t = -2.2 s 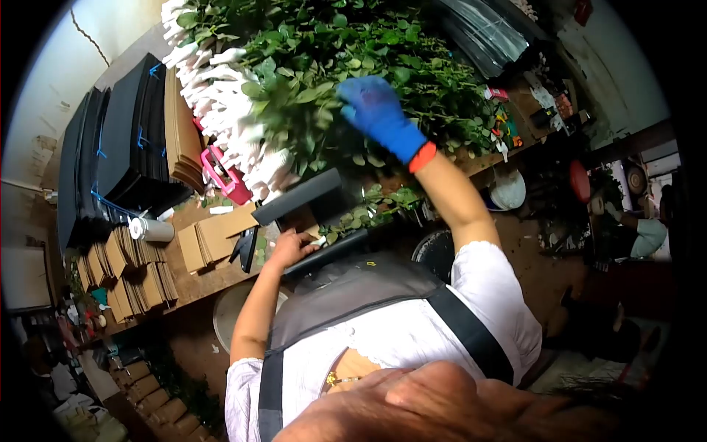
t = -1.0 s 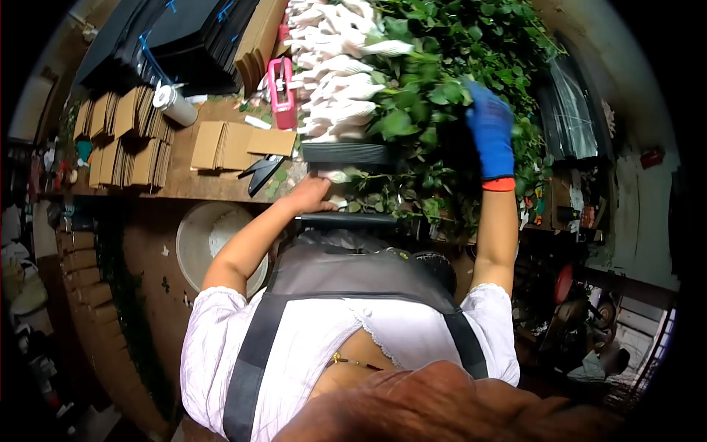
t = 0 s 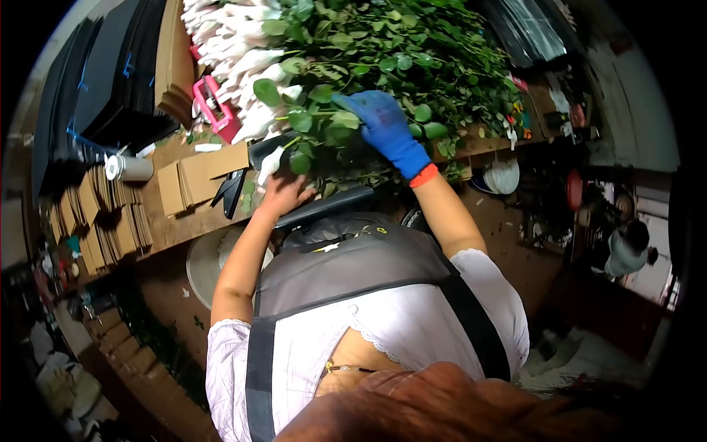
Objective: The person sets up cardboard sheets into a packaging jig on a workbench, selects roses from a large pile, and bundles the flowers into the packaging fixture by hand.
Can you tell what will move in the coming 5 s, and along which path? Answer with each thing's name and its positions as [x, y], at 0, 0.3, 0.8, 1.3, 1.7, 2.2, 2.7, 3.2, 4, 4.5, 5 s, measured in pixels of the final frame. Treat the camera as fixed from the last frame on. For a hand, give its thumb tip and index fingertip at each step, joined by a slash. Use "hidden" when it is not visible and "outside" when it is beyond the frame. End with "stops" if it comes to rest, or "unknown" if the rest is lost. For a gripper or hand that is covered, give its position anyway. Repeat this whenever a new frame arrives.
pair of leafy roses with white bud nets: [326, 124] [342, 152] [353, 186] [356, 182] [359, 176] [358, 175] hidden hidden hidden hidden hidden
pair of leafy roses with white bud nets: hidden hidden hidden hidden hidden [424, 104] [347, 157] [355, 159] hidden hidden hidden
long-stemmed rose with white bud net: hidden hidden hidden hidden hidden hidden hidden hidden [351, 68] [606, 125] [260, 183]
left hand: [312, 190]/[305, 169] [298, 201]/[298, 191] [291, 203]/[292, 188] [299, 206]/[300, 196] [302, 207]/[302, 193] [305, 192]/[310, 181] [300, 186]/[292, 172] [298, 175]/[290, 164] [303, 179]/[295, 175] [301, 178]/[295, 170] [297, 185]/[291, 179]
right hand: [366, 119]/[336, 96] [385, 156]/[381, 130] [389, 180]/[391, 177] [416, 185]/[416, 168] [411, 148]/[400, 132] [495, 132]/[489, 114] [403, 132]/[389, 124] [398, 130]/[396, 127] [378, 69]/[375, 52] [562, 91]/[564, 72] [327, 157]/[300, 144]

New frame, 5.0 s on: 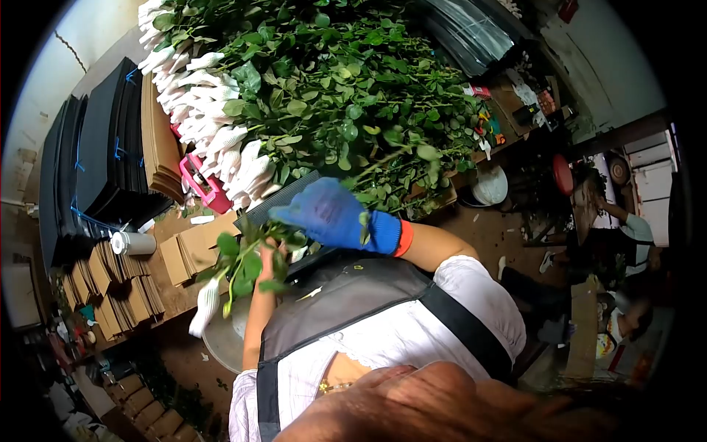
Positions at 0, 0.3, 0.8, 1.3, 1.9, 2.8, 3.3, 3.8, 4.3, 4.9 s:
long-stemmed rose with white bud net: [249, 249] [245, 99] [276, 52] hidden hidden hidden hidden hidden hidden hidden
bunch of leafy roses: hidden hidden [322, 91] [296, 36] hidden hidden hidden hidden hidden hidden
long-stemmed rose with white bud net: hidden hidden hidden hidden [307, 107] [304, 83] [328, 205] [315, 195] hidden hidden
left hand: [287, 244]/[281, 239] [290, 235]/[283, 233] [289, 235]/[285, 236] [290, 238]/[285, 234] [290, 237]/[286, 233] [290, 234]/[284, 232] [288, 240]/[285, 231] [287, 238]/[285, 227] [265, 233]/[265, 228] [261, 237]/[259, 234]
right hand: [296, 218]/[270, 212] [313, 79]/[300, 56] [363, 87]/[356, 74] [337, 22]/[332, 12] [334, 84]/[334, 79] [359, 89]/[352, 74] [348, 193]/[343, 184] [304, 216]/[298, 198] [299, 208]/[296, 193] [301, 209]/[296, 192]

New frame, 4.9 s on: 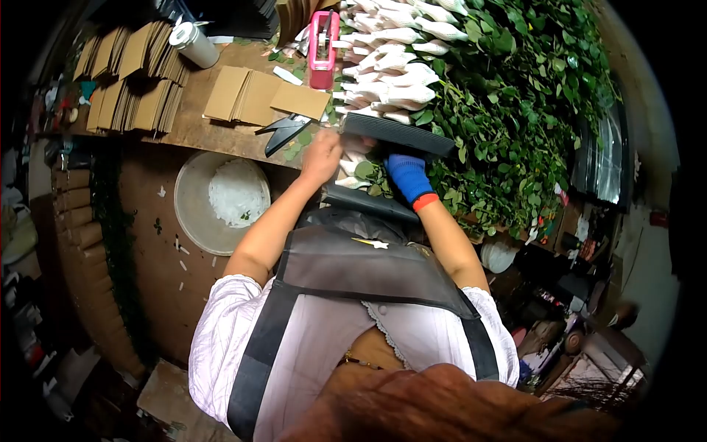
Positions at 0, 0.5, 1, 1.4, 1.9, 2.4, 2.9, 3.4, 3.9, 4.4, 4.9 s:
handful of white bud nets: [349, 168] [348, 171] [347, 175] [341, 176] [336, 172] [194, 202] hidden hidden hidden hidden hidden
left hand: [339, 142]/[338, 137] [336, 147]/[333, 141] [342, 159]/[332, 164] [339, 183]/[331, 171] [338, 174]/[333, 176] [276, 183]/[270, 178] [349, 186]/[339, 150] [353, 176]/[352, 163] [352, 173]/[340, 148] [357, 165]/[350, 154] [356, 166]/[349, 155]
right hand: [383, 146]/[391, 129] [376, 166]/[387, 144] [376, 177]/[386, 162] [376, 179]/[384, 170] [365, 187]/[369, 183] [351, 181]/[347, 174] [363, 179]/[371, 171] [361, 173]/[363, 171] [370, 167]/[372, 163] [371, 165]/[374, 159] [364, 157]/[367, 136]

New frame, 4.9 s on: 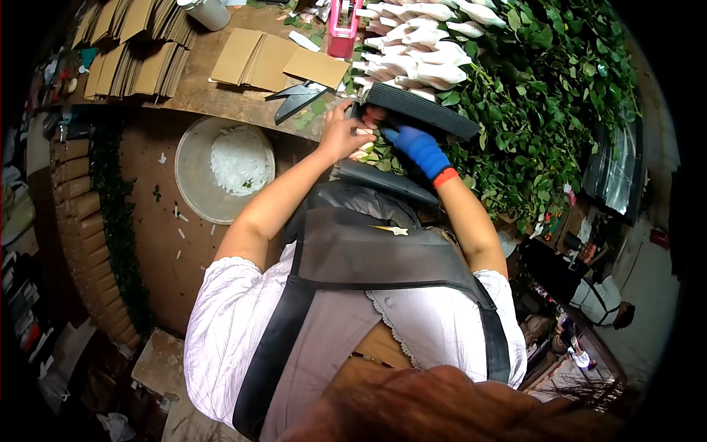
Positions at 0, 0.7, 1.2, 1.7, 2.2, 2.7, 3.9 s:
black corrugated sheet: hidden hidden hidden hidden outside hidden [472, 78]
left hand: [371, 141]/[365, 129] [374, 129]/[364, 117] [372, 129]/[369, 114] [315, 114]/[312, 105] outside unknown
right hand: [380, 132]/[385, 110] [390, 129]/[397, 130] [382, 123]/[385, 108] [407, 160]/[411, 133] [393, 184]/[400, 156] [410, 165]/[416, 137] [393, 171]/[388, 160]

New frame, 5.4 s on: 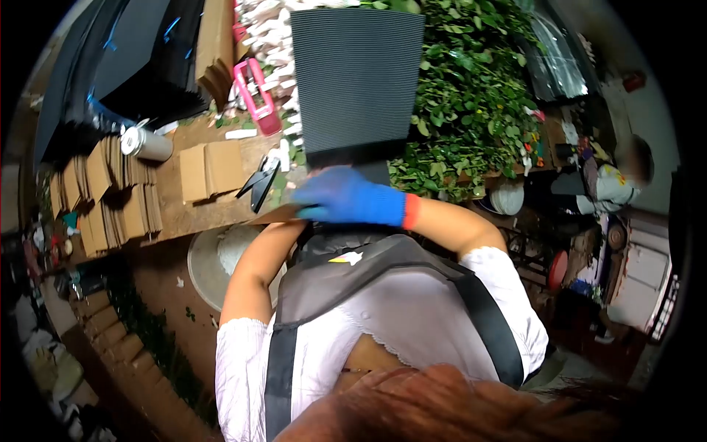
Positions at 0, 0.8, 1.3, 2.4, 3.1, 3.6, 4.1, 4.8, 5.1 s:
black corrugated sheet: [356, 94] [350, 87] [340, 87] [358, 112] [364, 170] [357, 89] [339, 85] stops
small brown cardboard piece: [276, 214] [341, 182] [348, 177] [347, 168] stops
long-stemmed rose with white bud net: hidden hidden [423, 83] [396, 191] [390, 191] [386, 191] [395, 188] [393, 194] [393, 194]
long-stemmed rose with white bud net: hidden hidden hidden hidden hidden hidden [457, 87] [401, 182] [402, 182]
left hand: [345, 186]/[349, 164] [334, 194]/[339, 183] [343, 191]/[342, 186] [327, 180]/[326, 168] [342, 205]/[344, 195] [345, 206]/[346, 192] [348, 204]/[345, 193] [346, 205]/[346, 178] [348, 204]/[348, 185]
right hand: [304, 214]/[292, 198] [347, 185]/[361, 184] [441, 93]/[444, 78] [433, 188]/[430, 181] [429, 182]/[427, 172] [408, 149]/[405, 131] [480, 101]/[484, 95] [432, 180]/[427, 172] [436, 101]/[439, 87]

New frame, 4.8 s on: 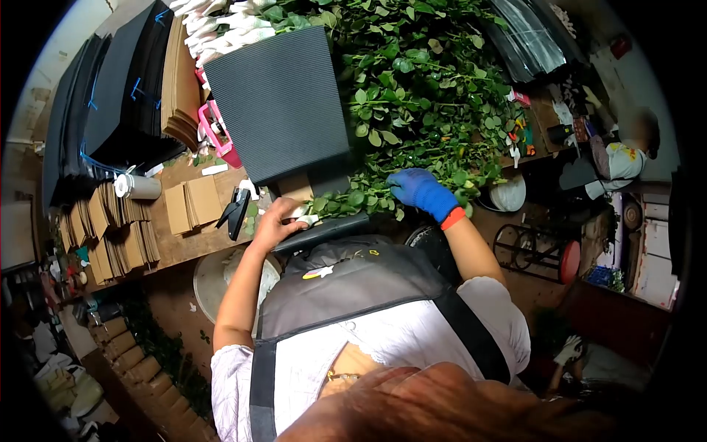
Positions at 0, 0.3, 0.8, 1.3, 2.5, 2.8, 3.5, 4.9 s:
black corrugated sheet: [282, 113] [278, 110] [317, 198] [328, 218] [279, 108] [280, 111] [285, 110] [277, 107]
long-stemmed rose with white bud net: hidden [368, 88] [483, 45] [469, 85] [366, 187] [343, 185] [355, 188] hidden
long-stemmed rose with white bud net: hidden hidden hidden hidden hidden hidden [390, 99] [354, 180]
left hand: [305, 227]/[302, 201] [306, 225]/[305, 207] [300, 225]/[298, 204] [301, 218]/[294, 189] [302, 211]/[300, 206] [303, 211]/[283, 184] [302, 212]/[298, 193] [298, 203]/[290, 184]
right hand: [393, 190]/[389, 182] [378, 107]/[379, 93] [491, 79]/[498, 68] [500, 112]/[497, 95] [411, 168]/[389, 160] [380, 175]/[367, 172] [417, 97]/[419, 87] [424, 124]/[423, 103]

